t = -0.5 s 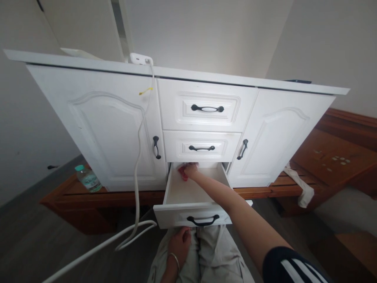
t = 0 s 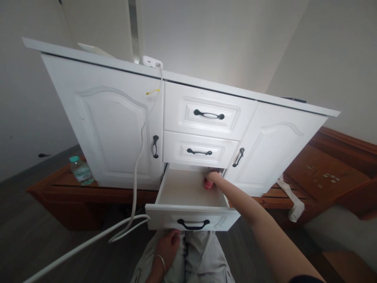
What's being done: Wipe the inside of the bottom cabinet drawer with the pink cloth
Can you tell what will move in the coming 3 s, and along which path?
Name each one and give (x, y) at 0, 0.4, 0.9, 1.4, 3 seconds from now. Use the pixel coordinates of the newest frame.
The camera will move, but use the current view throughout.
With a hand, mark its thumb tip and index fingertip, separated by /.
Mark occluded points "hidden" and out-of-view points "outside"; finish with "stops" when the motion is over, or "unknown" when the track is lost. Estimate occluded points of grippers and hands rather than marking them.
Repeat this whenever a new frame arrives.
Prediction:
pink cloth with white hearts: (191, 179) (202, 184) (217, 192) hidden (184, 164)
white drawer with black handle: (192, 207) (192, 207) (192, 207) (193, 208) (194, 179)
left hand: (176, 237)/(180, 235) (176, 237)/(180, 236) (177, 238)/(181, 235) (192, 230)/(194, 226) (183, 227)/(184, 230)

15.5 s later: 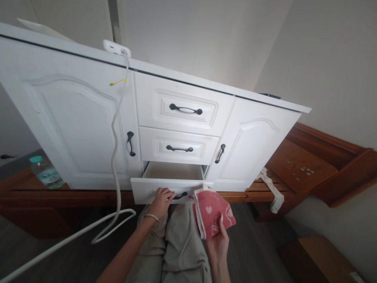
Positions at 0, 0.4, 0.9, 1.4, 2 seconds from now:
white drawer with black handle: (172, 186) (175, 176) stops
left hand: (175, 195)/(177, 198) (179, 175)/(178, 178) (162, 214)/(164, 218) (161, 230)/(162, 237) (162, 230)/(163, 237)

